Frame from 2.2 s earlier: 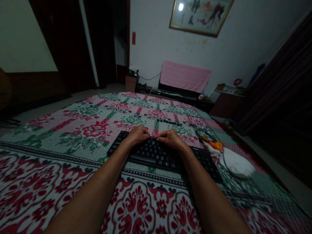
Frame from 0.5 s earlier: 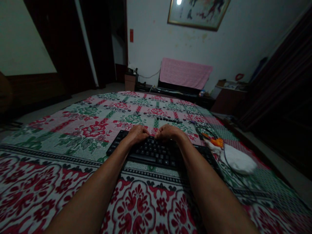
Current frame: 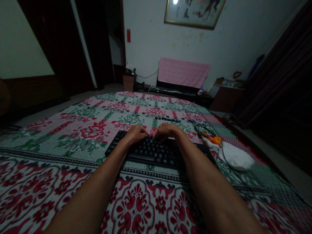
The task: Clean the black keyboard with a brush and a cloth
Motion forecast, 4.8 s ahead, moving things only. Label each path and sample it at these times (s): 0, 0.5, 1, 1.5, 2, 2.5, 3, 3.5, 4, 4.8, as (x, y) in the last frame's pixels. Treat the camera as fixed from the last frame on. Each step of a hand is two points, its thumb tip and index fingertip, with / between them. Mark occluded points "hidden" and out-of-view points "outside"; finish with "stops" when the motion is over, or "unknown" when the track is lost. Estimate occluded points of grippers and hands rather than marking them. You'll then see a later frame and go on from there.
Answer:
black keycap: (156, 118) (156, 118) (156, 118) (156, 116) (162, 127) (164, 131) (164, 131) (158, 135) stops
left hand: (146, 135)/(147, 136) (145, 135)/(147, 137) (144, 131)/(146, 132) (141, 130)/(141, 136) stops
right hand: (156, 139)/(157, 138) (154, 138)/(156, 139) (157, 128)/(156, 130) (157, 119)/(156, 118) (164, 129)/(162, 129) (167, 132)/(164, 132) (167, 132)/(164, 132) (161, 136)/(161, 140) stops

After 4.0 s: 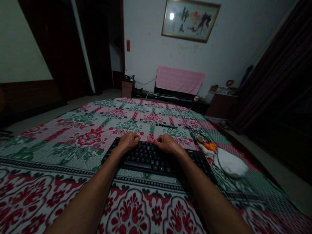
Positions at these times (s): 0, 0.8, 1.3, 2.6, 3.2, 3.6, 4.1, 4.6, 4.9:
left hand: (140, 138)/(138, 144) (139, 138)/(138, 143) (142, 138)/(143, 139) (153, 144)/(155, 144) (153, 144)/(154, 146) (154, 144)/(153, 146) (153, 142)/(152, 146) (155, 143)/(152, 147) (147, 139)/(145, 144)

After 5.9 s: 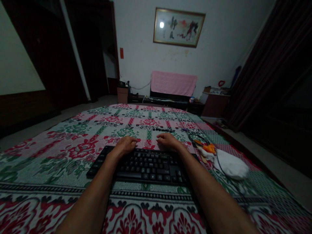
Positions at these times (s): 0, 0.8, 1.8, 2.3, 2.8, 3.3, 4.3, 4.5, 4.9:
black keycap: (154, 129) (155, 134) (152, 152) stops
left hand: (136, 143)/(138, 145) (137, 144)/(138, 148) (150, 151)/(151, 151) stops
right hand: (158, 140)/(157, 140) (156, 136)/(154, 138) (153, 152)/(151, 151) (155, 152)/(151, 151) (155, 152)/(152, 153) stops

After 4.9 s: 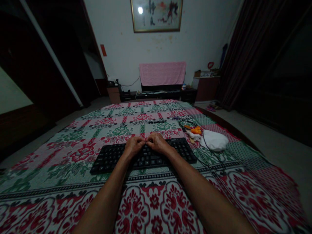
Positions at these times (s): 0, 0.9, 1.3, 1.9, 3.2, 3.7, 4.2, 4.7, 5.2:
left hand: (144, 142)/(145, 143) (144, 142)/(145, 143) (139, 141)/(142, 140) (136, 144)/(138, 147) (137, 144)/(140, 144) stops

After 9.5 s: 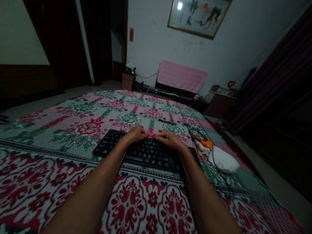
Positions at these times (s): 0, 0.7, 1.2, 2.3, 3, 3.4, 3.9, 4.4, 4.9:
black keycap: (159, 120) (159, 120) (159, 120) (159, 120) (159, 120) (159, 123) (164, 134) (163, 137) (162, 139)
right hand: (157, 139)/(155, 142) (156, 141)/(154, 141) (156, 141)/(154, 142) (155, 141)/(157, 142) (160, 121)/(159, 119) (159, 125)/(159, 124) (165, 138)/(163, 136) (166, 140)/(162, 137) (165, 141)/(162, 139)

